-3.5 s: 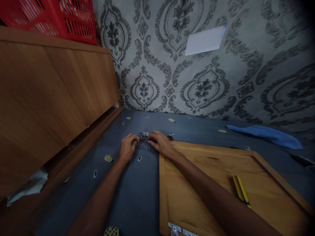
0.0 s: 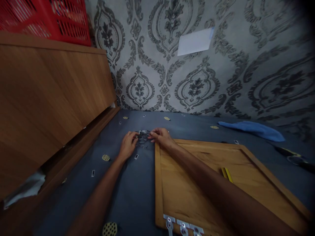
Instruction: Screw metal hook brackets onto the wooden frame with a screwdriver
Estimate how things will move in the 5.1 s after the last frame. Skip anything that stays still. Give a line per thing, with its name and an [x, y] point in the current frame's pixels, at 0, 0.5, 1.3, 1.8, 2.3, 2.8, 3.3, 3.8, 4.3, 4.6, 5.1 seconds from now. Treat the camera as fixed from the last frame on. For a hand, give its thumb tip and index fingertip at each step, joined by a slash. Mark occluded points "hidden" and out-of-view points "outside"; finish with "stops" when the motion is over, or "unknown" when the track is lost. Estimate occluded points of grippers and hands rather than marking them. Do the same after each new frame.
silver metal hook bracket: hidden [149, 136] [151, 147] [150, 147] [147, 150] [149, 154] [180, 188] outside outside stops
left hand: [140, 138]/[139, 134] [140, 138]/[138, 133] [139, 139]/[138, 135] [138, 139]/[137, 134] [141, 146]/[140, 143] [145, 150]/[145, 148] [172, 172]/[168, 169] outside/[217, 230] outside outside outside

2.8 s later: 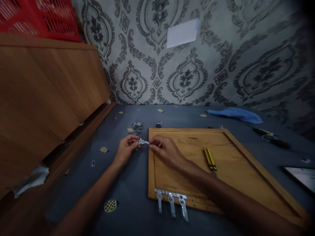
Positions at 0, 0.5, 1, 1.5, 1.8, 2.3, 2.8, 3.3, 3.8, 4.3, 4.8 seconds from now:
silver metal hook bracket: [144, 142] [168, 165] [205, 213] [199, 211] [199, 210] [198, 212] [197, 211] [198, 210] [199, 212] [199, 215] [196, 210]
left hand: [140, 140]/[140, 138] [161, 153]/[159, 152] [200, 217]/[195, 193] outside/[195, 202] [205, 235]/[196, 204] [205, 233]/[194, 205] [201, 231]/[193, 205] [202, 229]/[193, 205] [195, 224]/[199, 207] [192, 223]/[202, 211] [208, 234]/[195, 202]
right hand: [149, 145]/[150, 146] [170, 175]/[172, 181] [210, 230]/[207, 232] [203, 227]/[202, 233] [202, 227]/outside [203, 228]/outside [202, 228]/outside [202, 225]/[203, 235] [218, 229]/[199, 209] [212, 233]/[196, 214] [221, 231]/[196, 214]

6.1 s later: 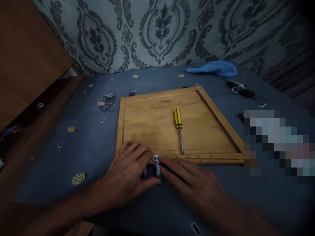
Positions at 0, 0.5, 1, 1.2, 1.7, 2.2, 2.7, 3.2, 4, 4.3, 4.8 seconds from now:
left hand: [160, 179]/[155, 162] [159, 180]/[155, 162] [159, 180]/[155, 163] [159, 179]/[155, 162] [159, 179]/[155, 162] [158, 188]/[155, 150] [126, 138]/[132, 136] [123, 113]/[127, 115] [129, 153]/[136, 156] [161, 191]/[159, 158] [160, 181]/[155, 161]

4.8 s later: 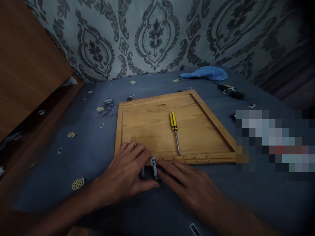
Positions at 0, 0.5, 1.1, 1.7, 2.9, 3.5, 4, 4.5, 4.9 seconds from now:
silver metal hook bracket: [155, 167] [155, 167] [155, 166] [155, 167] [155, 167] [157, 163] [160, 162] hidden hidden
left hand: [158, 183]/[152, 163] [156, 180]/[154, 164] [156, 180]/[153, 164] [155, 179]/[153, 164] [157, 181]/[154, 164] [168, 184]/[153, 160] [166, 177]/[154, 159] [161, 161]/[156, 158] [160, 160]/[158, 156]

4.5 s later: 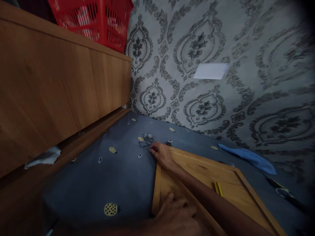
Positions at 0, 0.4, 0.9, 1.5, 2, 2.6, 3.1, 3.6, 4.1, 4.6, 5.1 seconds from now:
small metal screw: hidden hidden hidden [146, 148] [168, 168] [206, 229] [206, 234] [205, 233] [203, 232] stops
left hand: outside/[190, 230] outside/[192, 229] outside/[193, 229] outside/[194, 232] outside/[194, 235] outside outside outside outside stops
right hand: [147, 150]/[148, 146] [146, 149]/[147, 146] [144, 148]/[146, 144] [144, 148]/[146, 144] [166, 167]/[167, 167] [210, 230]/outside outside [208, 235]/outside [206, 233]/outside [201, 231]/outside [202, 231]/outside

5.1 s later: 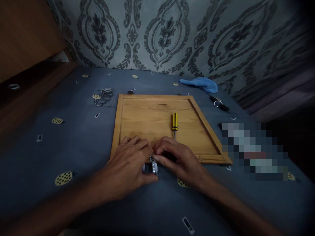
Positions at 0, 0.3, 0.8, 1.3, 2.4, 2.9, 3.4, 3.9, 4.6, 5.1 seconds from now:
right hand: [153, 154]/[158, 159] [159, 157]/[157, 160] [160, 159]/[153, 158] [159, 165]/[153, 168] [160, 170]/[154, 171] [160, 169]/[153, 170] [161, 171]/[154, 171] [161, 170]/[155, 172] [163, 167]/[156, 169] [172, 127]/[179, 120]

